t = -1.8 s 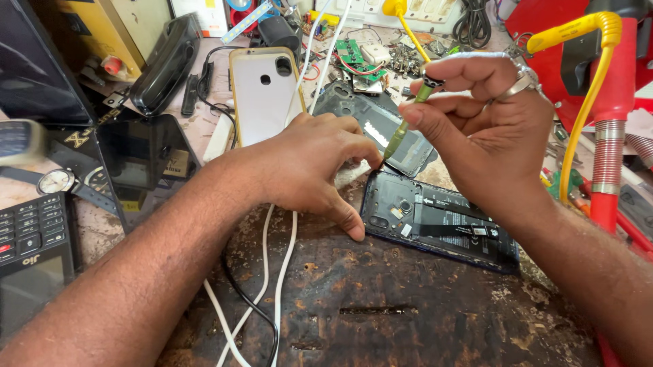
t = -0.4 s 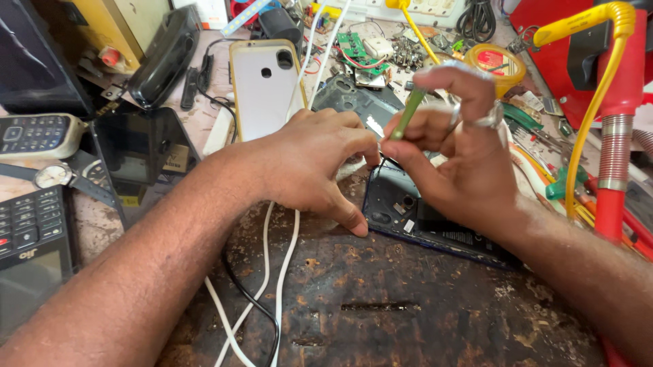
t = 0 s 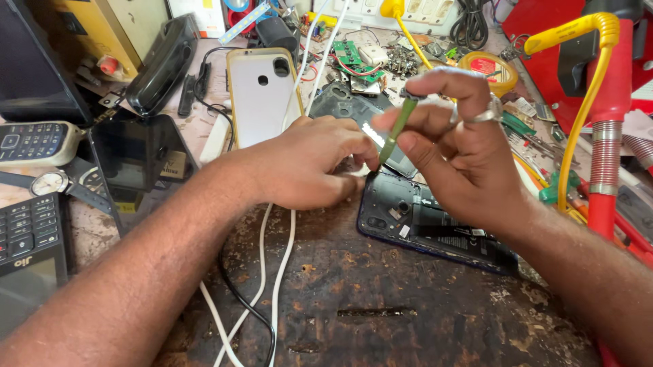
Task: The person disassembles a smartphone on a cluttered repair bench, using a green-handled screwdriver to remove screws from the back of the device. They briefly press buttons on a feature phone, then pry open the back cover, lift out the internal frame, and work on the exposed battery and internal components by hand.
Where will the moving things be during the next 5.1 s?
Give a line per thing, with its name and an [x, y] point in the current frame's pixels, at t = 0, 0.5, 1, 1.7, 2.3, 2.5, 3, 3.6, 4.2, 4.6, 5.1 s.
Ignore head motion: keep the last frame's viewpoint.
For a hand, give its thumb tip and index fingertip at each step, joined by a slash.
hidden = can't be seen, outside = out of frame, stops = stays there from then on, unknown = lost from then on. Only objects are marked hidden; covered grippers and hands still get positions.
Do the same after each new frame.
green-handled screwdriver: [396, 131] [396, 125] [397, 123] [426, 103] [425, 106] [425, 106] [415, 133] [406, 142] [402, 146] [401, 147] [390, 142]
left hand: [366, 194]/[370, 173] [350, 175]/[366, 169] [367, 177]/[365, 168] [366, 173]/[365, 168] [371, 166]/[364, 164] [370, 161]/[363, 160] [352, 193]/[368, 170] [367, 253]/[364, 169] [367, 221]/[374, 175] [362, 251]/[395, 114] [356, 242]/[380, 134]
right hand: [407, 150]/[425, 100] [409, 140]/[422, 91] [400, 144]/[422, 90] [423, 109]/[466, 56] [415, 111]/[441, 62] [417, 110]/[441, 59] [410, 149]/[449, 78] [387, 176]/[431, 102] [412, 163]/[431, 107] [398, 155]/[424, 99] [381, 160]/[416, 108]

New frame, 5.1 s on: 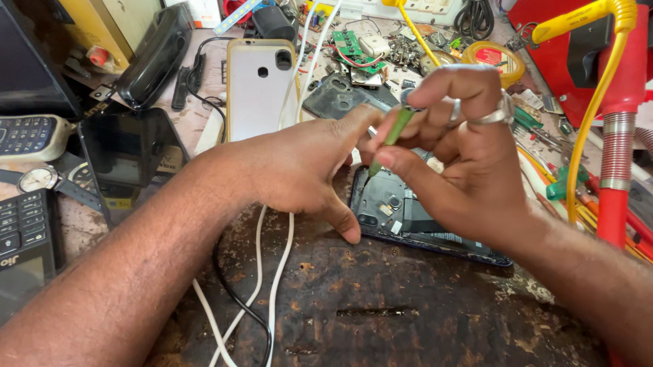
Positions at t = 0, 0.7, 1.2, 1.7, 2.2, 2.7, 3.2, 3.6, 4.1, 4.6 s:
green-handled screwdriver: [391, 139] [398, 131] [396, 133] [404, 146] [406, 149] [390, 160] [387, 155] [399, 155] [387, 154] [378, 152]
blue feature phone with beige casing: [12, 138] [12, 138] [12, 138] [12, 138] [12, 138] [12, 138] [12, 138] [12, 138] [12, 138] [42, 158]
left hand: [357, 240]/[380, 131] [355, 240]/[376, 129] [358, 242]/[373, 143] [353, 245]/[371, 142] [357, 244]/[376, 139] [354, 244]/[374, 142] [350, 246]/[372, 189] [330, 190]/[339, 152] [89, 110]/[57, 92] [116, 137]/[67, 93]
right hand: [382, 157]/[417, 103] [379, 151]/[426, 86] [375, 163]/[427, 90] [405, 162]/[447, 99] [381, 181]/[443, 105] [397, 176]/[414, 123] [394, 183]/[419, 120] [382, 181]/[420, 112] [374, 197]/[401, 123] [387, 174]/[396, 113]

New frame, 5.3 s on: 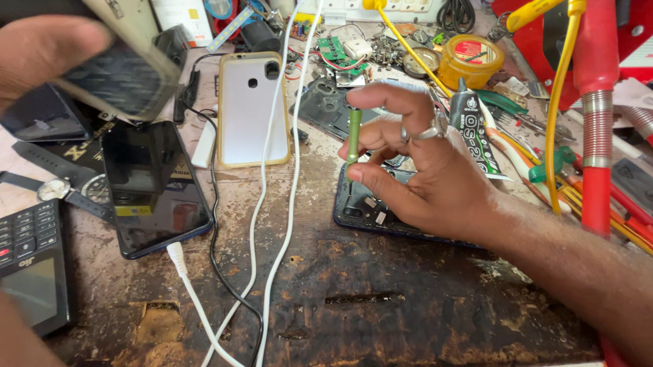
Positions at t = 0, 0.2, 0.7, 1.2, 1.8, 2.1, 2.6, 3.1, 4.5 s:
green-handled screwdriver: [354, 143] [359, 142] [358, 152] [360, 154] [367, 150] stops
blue feature phone with beige casing: [112, 61] [255, 63] [275, 94] [289, 90] [292, 96] [292, 96] [290, 93] [287, 93] [283, 92]
left hand: [124, 83]/[86, 31] [271, 65]/[256, 31] [286, 87]/[278, 70] [317, 123]/[306, 42] [327, 126]/[313, 48] [325, 128]/[307, 46] [323, 129]/[311, 48] [321, 124]/[305, 50] [318, 124]/[304, 50]
right hand: [358, 174]/[362, 102] [359, 177]/[368, 99] [360, 178]/[367, 116] [364, 178]/[370, 114] [365, 182]/[380, 112] stops

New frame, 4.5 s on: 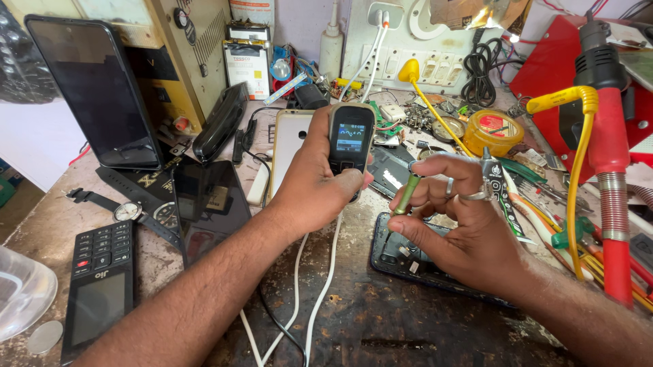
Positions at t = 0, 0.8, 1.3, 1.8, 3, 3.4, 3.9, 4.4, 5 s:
blue feature phone with beige casing: [351, 151] [349, 151] [331, 136] [313, 115] [317, 119] [319, 123] stops
left hand: [359, 173]/[353, 111] [364, 176]/[353, 112] [337, 165]/[327, 102] [320, 140]/[309, 88] [326, 144]/[320, 93] [326, 150]/[322, 112] stops
right hand: [398, 228]/[418, 170] [398, 228]/[418, 170] [399, 227]/[418, 171] [399, 226]/[420, 169] [399, 227]/[419, 169] [399, 227]/[419, 170] [398, 228]/[417, 171] [399, 226]/[418, 169] [409, 217]/[434, 176]

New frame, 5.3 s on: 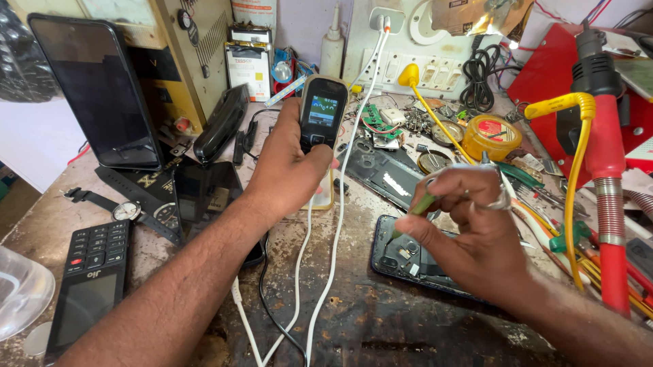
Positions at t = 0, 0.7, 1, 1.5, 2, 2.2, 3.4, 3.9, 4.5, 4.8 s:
green-handled screwdriver: [415, 212] [410, 203] [399, 222] [392, 229] [404, 223] [386, 231] [399, 224] [399, 223] [394, 222] [395, 218]
blue feature phone with beige casing: [321, 125] [323, 125] [323, 125] [323, 128] [328, 129] [328, 128] [329, 129] [330, 130] [260, 143] [257, 156]
left hand: [325, 150]/[321, 109] [326, 149]/[324, 111] [327, 151]/[324, 110] [330, 151]/[328, 114] [330, 157]/[328, 121] [328, 157]/[326, 122] [333, 154]/[329, 116] [331, 156]/[327, 117] [276, 162]/[230, 122] [278, 171]/[233, 136]
right hand: [405, 225]/[435, 185] [416, 220]/[439, 169] [404, 243]/[419, 185] [399, 251]/[412, 201] [391, 246]/[420, 197] [393, 266]/[404, 212] [395, 243]/[415, 190] [390, 248]/[407, 187] [402, 249]/[408, 188] [404, 241]/[408, 179]

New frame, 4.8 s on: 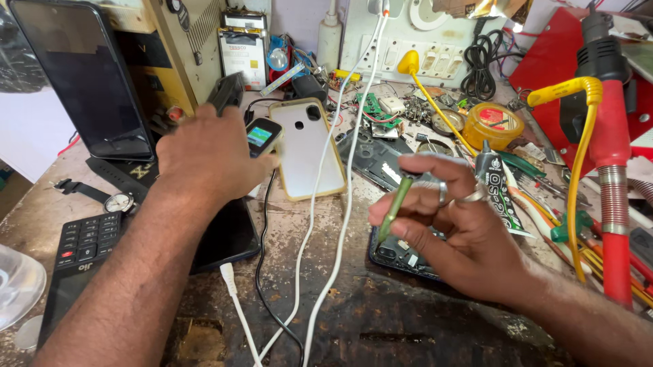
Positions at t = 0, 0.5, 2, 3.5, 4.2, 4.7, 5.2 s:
green-handled screwdriver: [394, 208] [425, 180] [416, 178] [442, 223] [470, 183] [476, 155] [482, 146]
opened dark blue smartphone: [440, 251] [444, 255] [442, 252] [432, 246] [436, 198] [437, 179] [448, 178]
left hand: [275, 161]/[227, 124] [381, 252]/[387, 236] [377, 277]/[386, 161] [380, 279]/[383, 198] [383, 192]/[355, 193] [340, 192]/[356, 167] [332, 201]/[350, 170]
right hand: [403, 231]/[408, 168] [420, 204]/[435, 136] [417, 197]/[440, 137] [426, 296]/[418, 207] [439, 214]/[452, 176] [450, 165]/[459, 176] [455, 151]/[463, 175]

